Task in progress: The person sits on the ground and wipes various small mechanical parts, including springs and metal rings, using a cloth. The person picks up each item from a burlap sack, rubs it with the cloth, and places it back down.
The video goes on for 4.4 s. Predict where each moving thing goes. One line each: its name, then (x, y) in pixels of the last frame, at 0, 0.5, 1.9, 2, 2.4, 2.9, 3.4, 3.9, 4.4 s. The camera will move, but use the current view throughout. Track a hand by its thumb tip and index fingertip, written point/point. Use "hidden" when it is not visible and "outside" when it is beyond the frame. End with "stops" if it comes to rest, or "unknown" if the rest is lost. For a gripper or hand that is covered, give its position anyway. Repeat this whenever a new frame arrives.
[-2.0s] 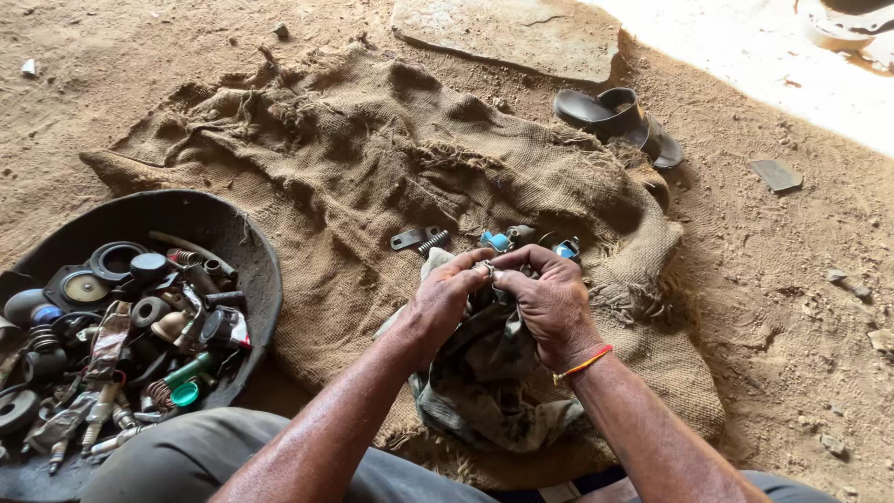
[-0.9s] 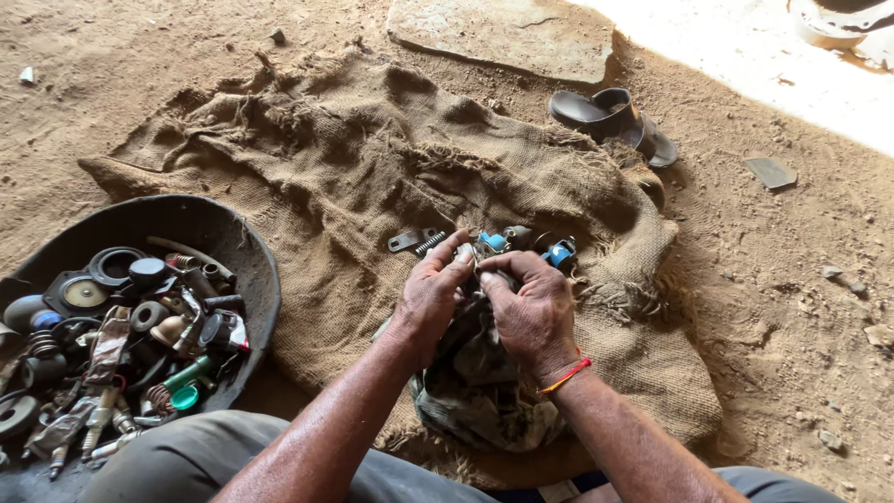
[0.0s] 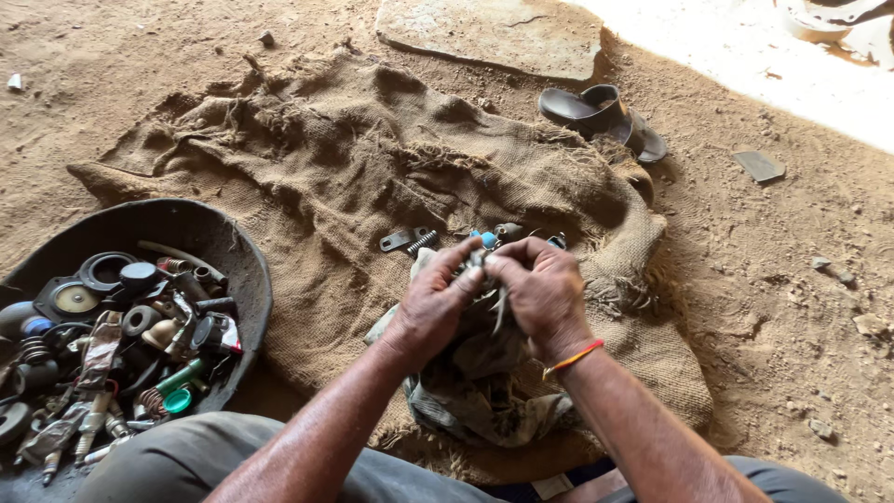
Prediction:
round metal bearing ring: (478, 263) (488, 278) (464, 274) (462, 274) (463, 275) (463, 276) (463, 277) (460, 269) (457, 262)
left hand: (484, 273)/(486, 243) (480, 281)/(497, 251) (469, 291)/(481, 264) (472, 287)/(477, 260) (467, 291)/(480, 268) (465, 294)/(479, 264) (460, 294)/(480, 264) (460, 295)/(480, 264) (465, 264)/(471, 245)
right hand: (494, 264)/(495, 265) (504, 257)/(506, 262) (471, 277)/(472, 273) (475, 269)/(473, 273) (465, 279)/(462, 277) (475, 287)/(464, 276) (479, 274)/(471, 270) (474, 288)/(461, 279) (489, 262)/(483, 253)

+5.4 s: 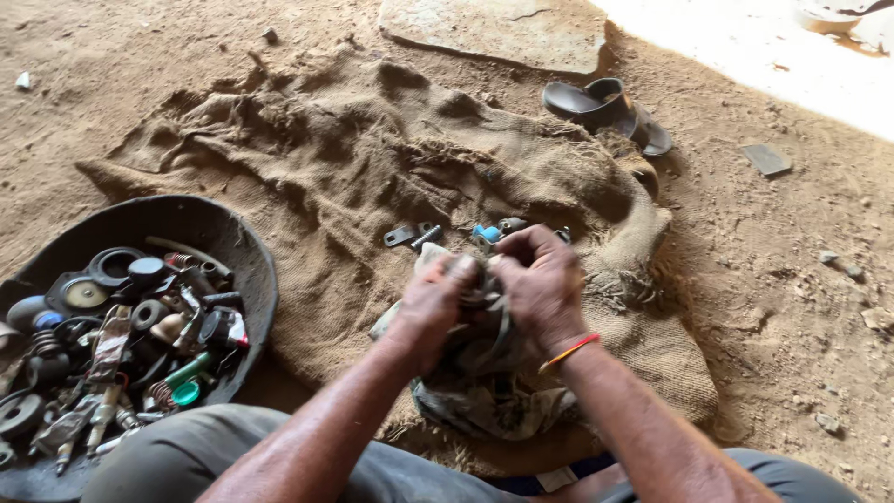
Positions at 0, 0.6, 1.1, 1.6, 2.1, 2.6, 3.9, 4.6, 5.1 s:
dirty grey-green cloth rag: (481, 355) (470, 355) (470, 366) (464, 367) (485, 351) (481, 350) (483, 335) (457, 315) (450, 300)
round metal bearing ring: (472, 272) (470, 275) (451, 277) (442, 271) (443, 259) (440, 260) (447, 262) hidden hidden
left hand: (469, 259)/(476, 270) (463, 255)/(474, 268) (446, 255)/(457, 266) (442, 252)/(451, 266) (417, 247)/(438, 243) (424, 240)/(449, 252) (432, 234)/(456, 248) (430, 252)/(454, 255) (425, 256)/(458, 265)
right hand: (495, 258)/(499, 253) (488, 263)/(497, 257) (476, 272)/(481, 269) (467, 280)/(471, 276) (507, 261)/(504, 251) (495, 252)/(489, 244) (480, 249)/(475, 252) (453, 283)/(457, 253) (441, 284)/(450, 240)

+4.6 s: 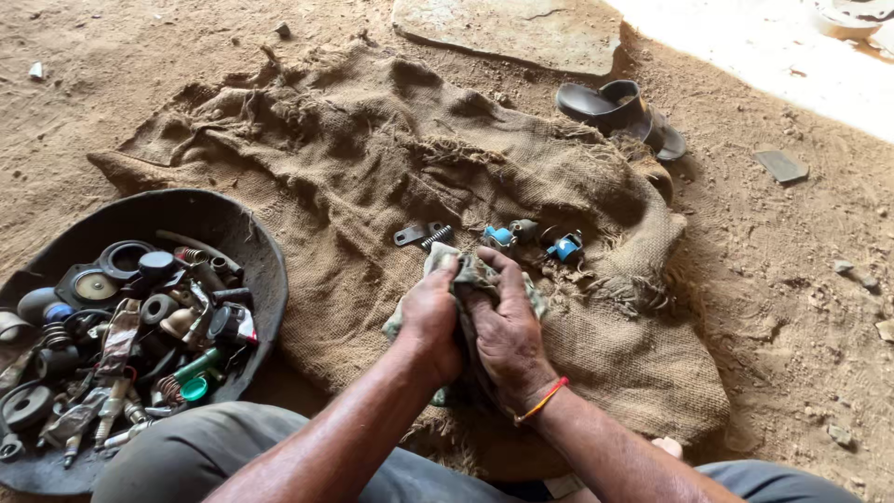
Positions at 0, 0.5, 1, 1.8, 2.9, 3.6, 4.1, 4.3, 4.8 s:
dirty grey-green cloth rag: (472, 319) (466, 303) (507, 353) (481, 349) (520, 342) (491, 367) (498, 355) (488, 363) (488, 362)
round metal bearing ring: hidden hidden (499, 292) (451, 271) (469, 277) (470, 283) hidden hidden hidden
left hand: (446, 254)/(470, 258) (440, 258)/(473, 268) (480, 269)/(501, 281) (436, 254)/(468, 259) (445, 232)/(469, 266) (461, 248)/(482, 274) (466, 248)/(476, 273) (465, 247)/(472, 265) (465, 244)/(481, 264)
right hand: (469, 286)/(473, 256) (458, 287)/(467, 243) (514, 265)/(502, 256) (458, 279)/(450, 247) (535, 245)/(540, 243) (488, 266)/(482, 256) (489, 274)/(492, 269) (485, 275)/(484, 264) (492, 270)/(492, 263)

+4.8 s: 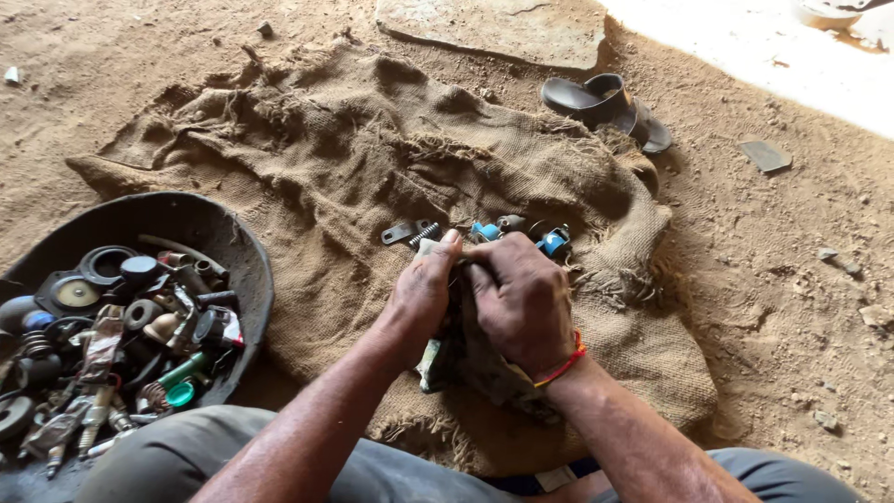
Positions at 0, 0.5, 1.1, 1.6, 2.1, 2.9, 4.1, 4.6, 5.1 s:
dirty grey-green cloth rag: (475, 356) (503, 333) (476, 347) (453, 356) (481, 332) (492, 331) (485, 335) (478, 350) (472, 354)
round metal bearing ring: hidden (455, 254) (447, 266) (434, 267) (421, 259) (469, 262) (476, 271) (455, 260) (447, 255)
left hand: (450, 240)/(467, 259) (425, 238)/(467, 232) (420, 232)/(444, 240) (400, 244)/(435, 251) (389, 234)/(424, 232) (447, 250)/(462, 230) (461, 259)/(472, 267) (447, 245)/(455, 257) (427, 234)/(440, 241)
right hand: (475, 264)/(475, 257) (518, 233)/(513, 227) (465, 261)/(465, 252) (460, 284)/(453, 266) (508, 257)/(498, 248) (507, 255)/(504, 244) (498, 255)/(489, 249) (456, 281)/(456, 235) (454, 292)/(453, 283)

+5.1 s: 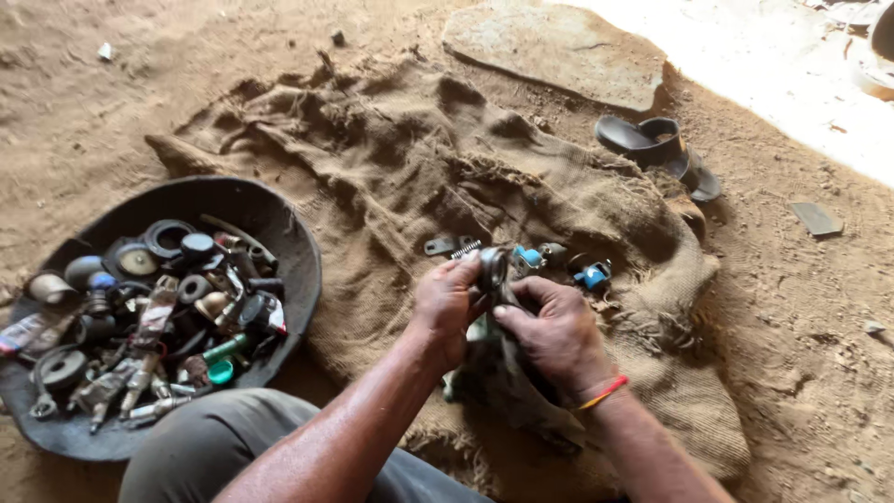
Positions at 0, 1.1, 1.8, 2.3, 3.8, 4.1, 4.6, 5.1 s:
dirty grey-green cloth rag: (506, 372) (508, 365) (500, 362) (506, 364) (540, 305) (498, 367) (546, 307) (550, 317)
round metal bearing ring: (492, 271) (511, 275) (491, 261) (489, 264) (484, 250) (476, 249) (489, 253) (504, 257)
left hand: (474, 248)/(486, 257) (494, 252)/(499, 271) (473, 241)/(483, 259) (470, 242)/(484, 256) (463, 226)/(482, 241) (451, 217)/(469, 234) (502, 255)/(507, 284) (508, 259)/(524, 278)
right hand: (496, 309)/(494, 299) (535, 260)/(540, 259) (525, 314)/(507, 284) (521, 308)/(519, 300) (457, 369)/(459, 343) (480, 323)/(473, 296) (478, 368)/(481, 311) (470, 382)/(467, 364)

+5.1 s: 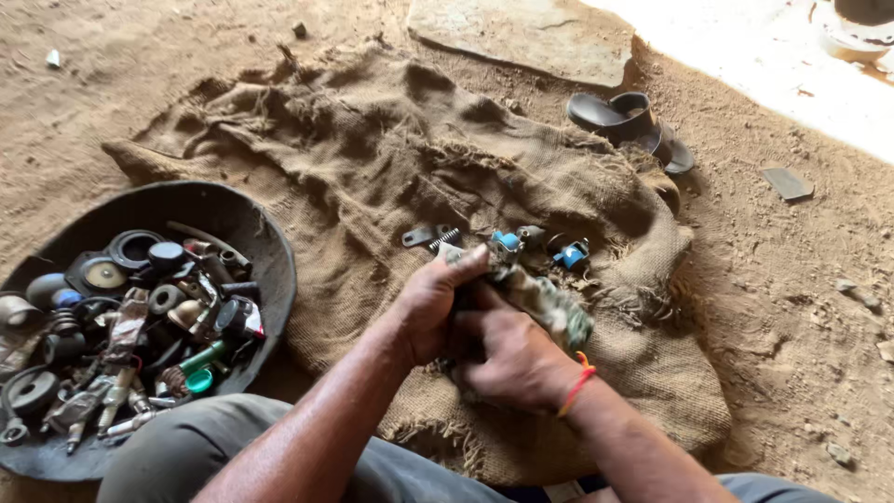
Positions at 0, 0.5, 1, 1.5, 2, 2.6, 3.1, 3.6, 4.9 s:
dirty grey-green cloth rag: (528, 300) (542, 281) (496, 346) (487, 361) (511, 298) (516, 296) (484, 352) (482, 325) (474, 290)
round metal bearing ring: (477, 243) (493, 247) (504, 235) (499, 257) hidden hidden (501, 240) (459, 241) (449, 225)
left hand: (481, 245)/(500, 263) (472, 239)/(492, 235) (481, 242)/(498, 230) (477, 254)/(486, 253) (487, 261)/(487, 270) (497, 255)/(495, 273) (480, 237)/(499, 242) (439, 206)/(458, 236) (427, 205)/(453, 226)
right hand: (452, 372)/(448, 354) (472, 351)/(466, 339) (492, 312)/(479, 305) (457, 333)/(460, 308) (461, 358)/(464, 335) (448, 368)/(443, 344) (472, 324)/(467, 320) (493, 310)/(482, 303) (455, 313)/(452, 264)

